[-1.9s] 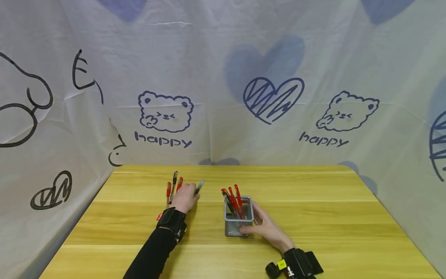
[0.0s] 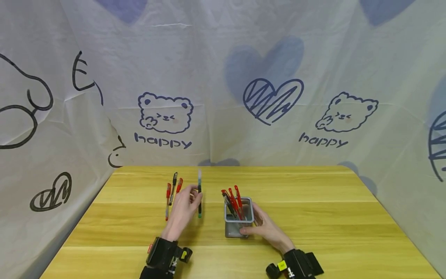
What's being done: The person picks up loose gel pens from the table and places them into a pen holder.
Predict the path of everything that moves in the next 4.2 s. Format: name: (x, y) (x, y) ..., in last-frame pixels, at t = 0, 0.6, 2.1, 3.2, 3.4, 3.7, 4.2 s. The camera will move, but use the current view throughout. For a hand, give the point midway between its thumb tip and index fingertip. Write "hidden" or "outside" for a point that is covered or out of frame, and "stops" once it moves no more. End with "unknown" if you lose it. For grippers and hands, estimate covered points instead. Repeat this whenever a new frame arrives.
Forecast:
dark green pen with translucent cap: (200, 194) (207, 188) (246, 207) stops
red gel pen: (178, 191) (178, 191) (178, 191) (179, 192) (180, 195) (181, 197) (203, 217)
left hand: (201, 189) (208, 186) (192, 185) (186, 198) (186, 200) (186, 204) (191, 202)

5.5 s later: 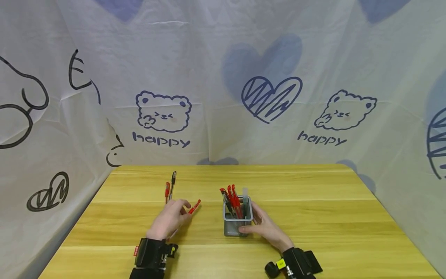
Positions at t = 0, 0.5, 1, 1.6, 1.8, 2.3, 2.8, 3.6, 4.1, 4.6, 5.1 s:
red gel pen: (186, 216) (187, 210) (192, 205) (198, 196) (201, 196) (204, 187) (214, 190) (224, 198) (244, 216) stops
left hand: (190, 209) (193, 201) (194, 195) (199, 189) (202, 188) (203, 182) (210, 185) (221, 193) (217, 195) (187, 200) unknown

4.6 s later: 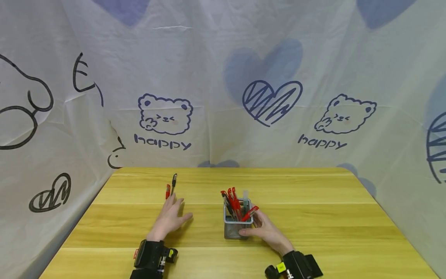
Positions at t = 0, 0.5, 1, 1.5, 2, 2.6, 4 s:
black gel pen: (173, 189) (173, 190) (173, 191) (174, 194) (176, 198) (179, 217) (180, 213)

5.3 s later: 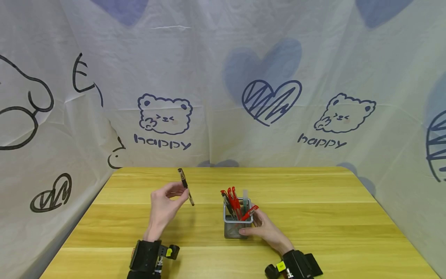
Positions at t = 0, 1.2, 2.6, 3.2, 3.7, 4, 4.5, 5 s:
black gel pen: (187, 188) (201, 187) (241, 215) stops
red gel pen: (167, 196) (167, 196) (167, 196) (167, 196) (167, 200) (166, 203) (171, 217) (170, 215)
left hand: (188, 186) (200, 188) (216, 198) (176, 201) (176, 203) (176, 204) (175, 212) (175, 208)

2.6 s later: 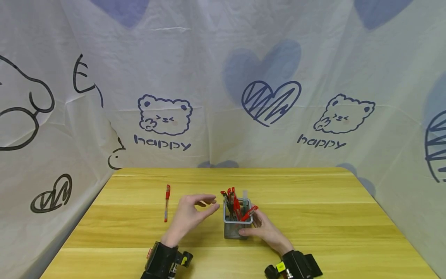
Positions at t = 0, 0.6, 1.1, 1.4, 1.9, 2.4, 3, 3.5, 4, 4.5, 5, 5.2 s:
red gel pen: (167, 203) (167, 203) (167, 200) (166, 203) (171, 217) (170, 214) (170, 211) (174, 208) (178, 203) (181, 196) (186, 190) (186, 187)
left hand: (216, 198) (176, 201) (176, 204) (176, 205) (175, 212) (174, 208) (174, 206) (179, 201) (183, 195) (185, 189) (189, 184) (189, 182)

